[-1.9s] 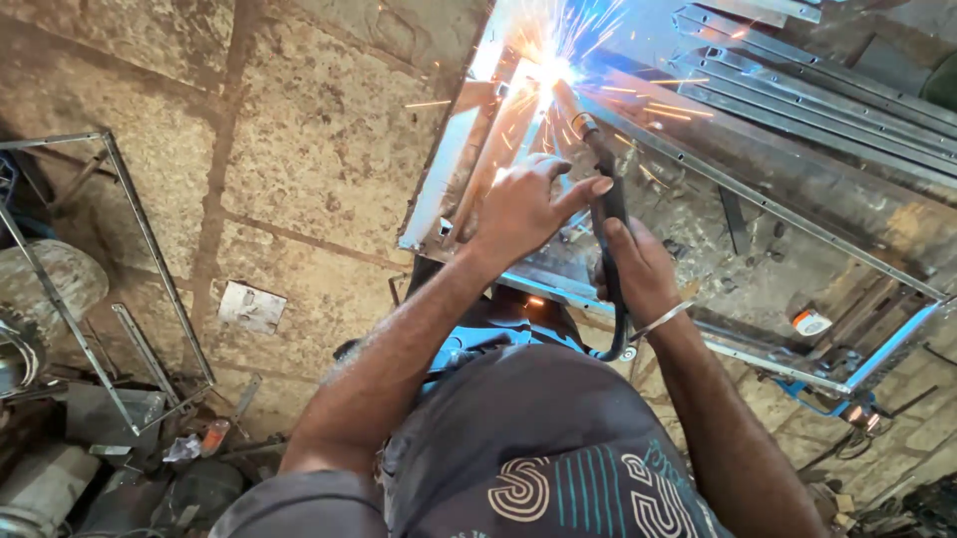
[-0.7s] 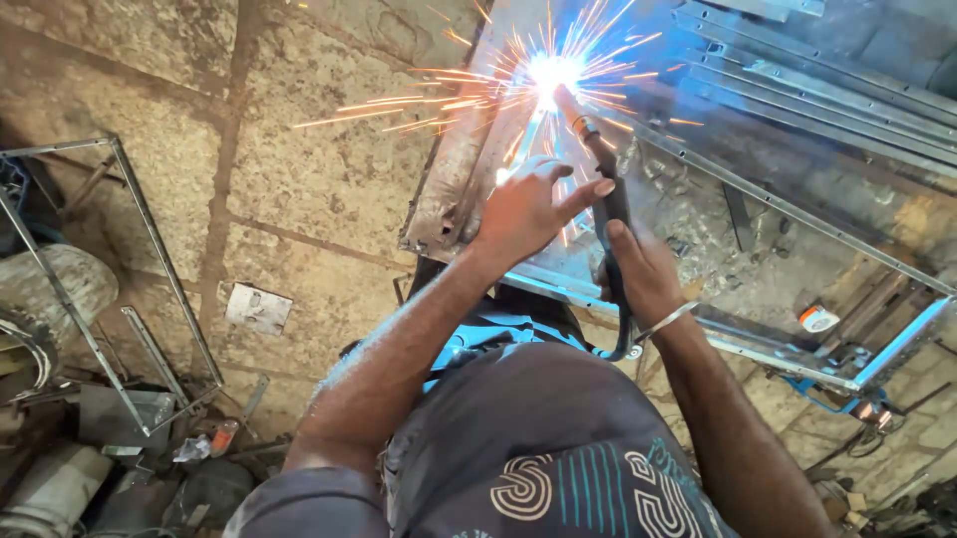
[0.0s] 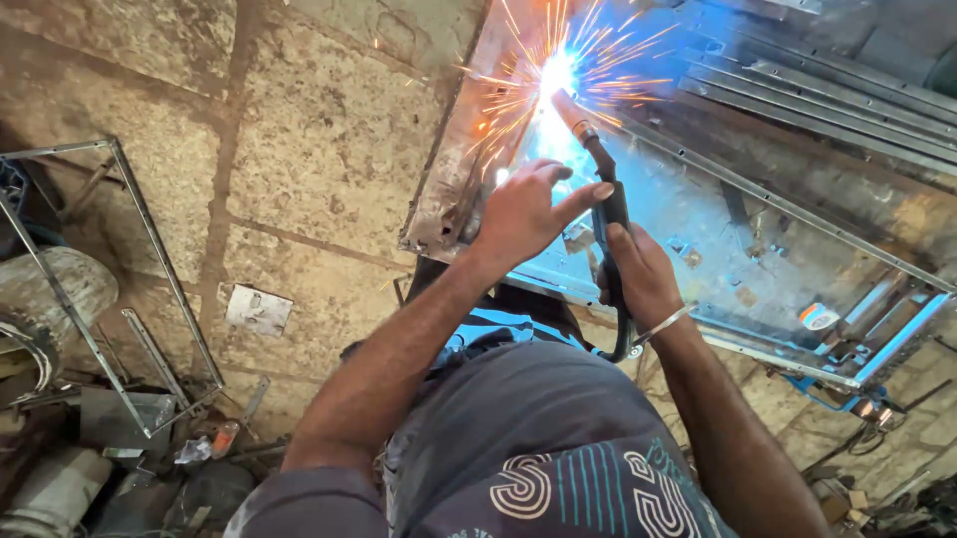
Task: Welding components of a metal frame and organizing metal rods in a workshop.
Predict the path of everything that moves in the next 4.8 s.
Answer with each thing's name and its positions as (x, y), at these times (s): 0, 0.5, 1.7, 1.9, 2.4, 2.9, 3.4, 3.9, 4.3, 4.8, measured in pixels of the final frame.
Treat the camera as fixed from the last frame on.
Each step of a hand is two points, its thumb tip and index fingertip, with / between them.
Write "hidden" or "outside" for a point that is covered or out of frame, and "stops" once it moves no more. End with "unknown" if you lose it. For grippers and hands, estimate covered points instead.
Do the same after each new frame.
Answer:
black welding torch: (609, 200) (612, 207) (656, 262) (688, 360) (683, 451) outside outside (937, 499) (901, 382) (886, 376)
left hand: (605, 195)/(564, 175) (608, 206)/(563, 176) (615, 222)/(578, 190) (629, 243)/(598, 206) (738, 361)/(714, 321) outside/(827, 529) outside/(876, 515) (927, 513)/(916, 485) (898, 395)/(883, 376) (890, 384)/(890, 366)
right hand: (616, 225)/(601, 241) (620, 231)/(606, 249) (664, 292)/(652, 303) (690, 384)/(680, 389) (685, 470)/(669, 465) outside outside (955, 497)/(940, 486) (797, 460)/(780, 443) (695, 482)/(682, 477)

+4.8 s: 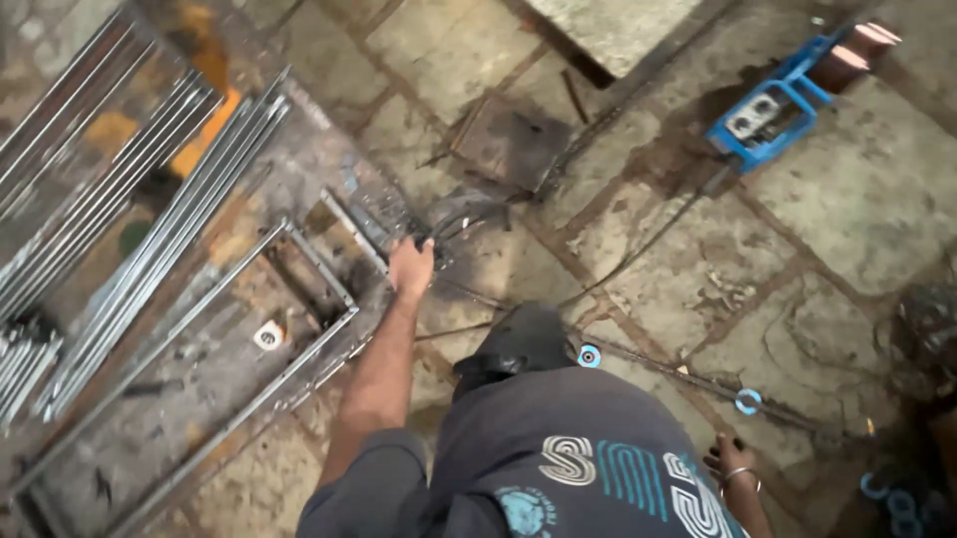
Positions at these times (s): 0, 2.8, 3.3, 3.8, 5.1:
short square metal bar: (356, 233) hidden hidden hidden outside
right hand: (718, 427)/(719, 433) outside outside outside outside

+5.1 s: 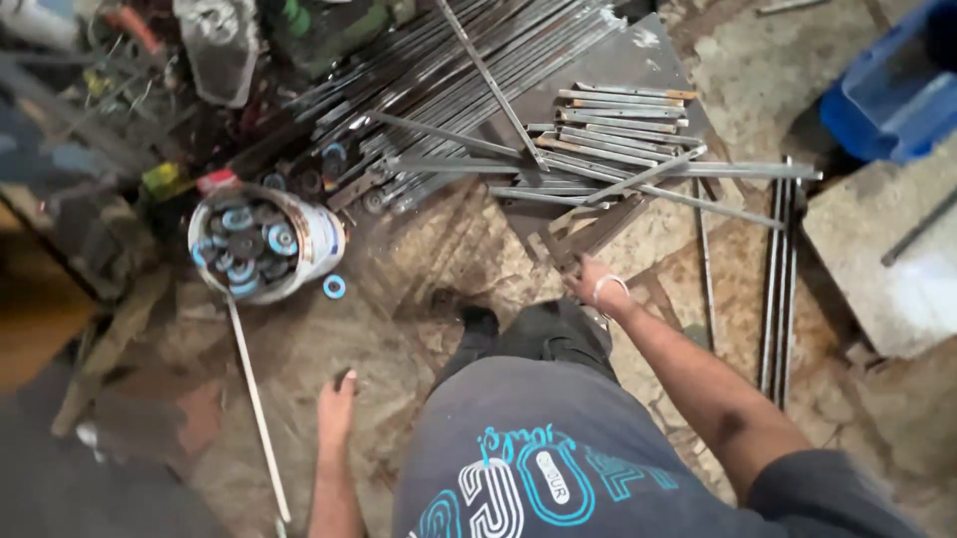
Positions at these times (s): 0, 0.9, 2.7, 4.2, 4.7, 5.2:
short square metal bar: (341, 381) hidden hidden (500, 84) (395, 89) (412, 78)
left hand: (353, 374)/(348, 384) (275, 332)/(270, 335) unknown
right hand: (567, 277)/(580, 254) (504, 176)/(547, 175) (501, 191)/(538, 192) (458, 138)/(455, 135) (397, 133)/(400, 128) (418, 79)/(438, 63)

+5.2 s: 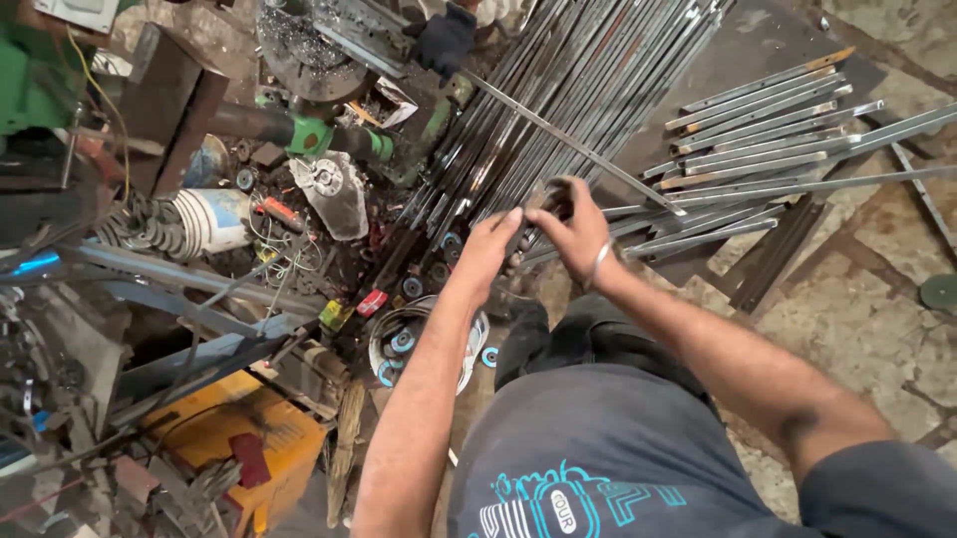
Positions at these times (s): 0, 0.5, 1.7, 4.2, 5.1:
short square metal bar: (526, 214) (533, 217) (509, 256) (524, 254) (453, 323)
left hand: (516, 210)/(529, 221) (531, 211)/(538, 229) (506, 272)/(512, 289) (526, 274)/(517, 270) (456, 326)/(454, 334)
right hand: (532, 214)/(544, 188) (559, 248)/(545, 200) (667, 208)/(686, 225) (797, 438)/(798, 433) (632, 226)/(690, 199)

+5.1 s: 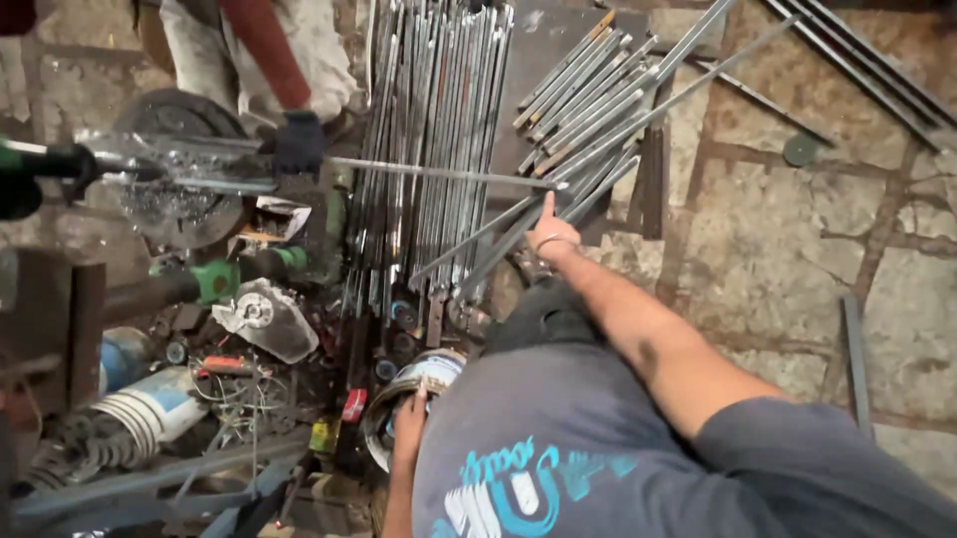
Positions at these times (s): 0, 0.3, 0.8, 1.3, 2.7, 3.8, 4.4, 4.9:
short square metal bar: (422, 392) (425, 392) (433, 413) (437, 388) (432, 378) (452, 445) (447, 441) (443, 438)
left hand: (424, 393)/(428, 402) (425, 397)/(426, 401) (435, 412)/(439, 428) (439, 389)/(446, 398) (432, 379)/(436, 392) (451, 449)/(459, 459) unknown
right hand: (525, 231)/(557, 188) (512, 229)/(544, 188) (527, 224)/(544, 186) (519, 228)/(541, 187) (535, 225)/(536, 191) (481, 226)/(491, 180) (417, 195)/(424, 181) (437, 215)/(428, 179)

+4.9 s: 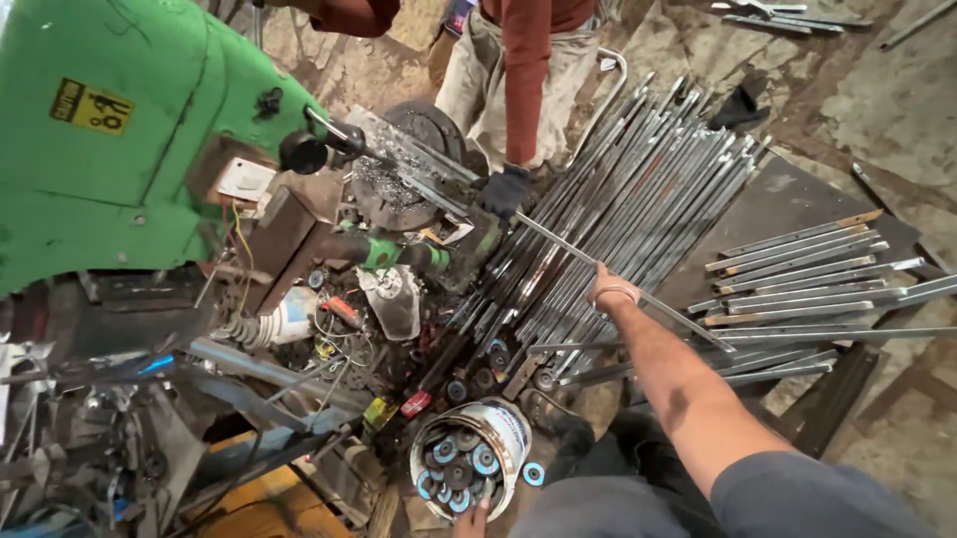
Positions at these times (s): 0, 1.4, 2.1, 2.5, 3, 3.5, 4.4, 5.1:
short square metal bar: (486, 493) (625, 366) (705, 383) (686, 383) (690, 374) (704, 386) (711, 388) (713, 386)
left hand: (486, 510)/(485, 512) (592, 374)/(590, 385) (675, 392)/(656, 390) (655, 404)/(643, 403) (659, 399)/(648, 388) (685, 423)/(670, 408) (695, 429)/(685, 409) (694, 431)/(684, 412)
right hand: (591, 297)/(600, 259) (663, 367)/(661, 362) (730, 381)/(736, 374) (713, 372)/(724, 365) (719, 365)/(736, 354) (727, 370)/(743, 355) (734, 369)/(732, 348) (734, 370)/(742, 352)

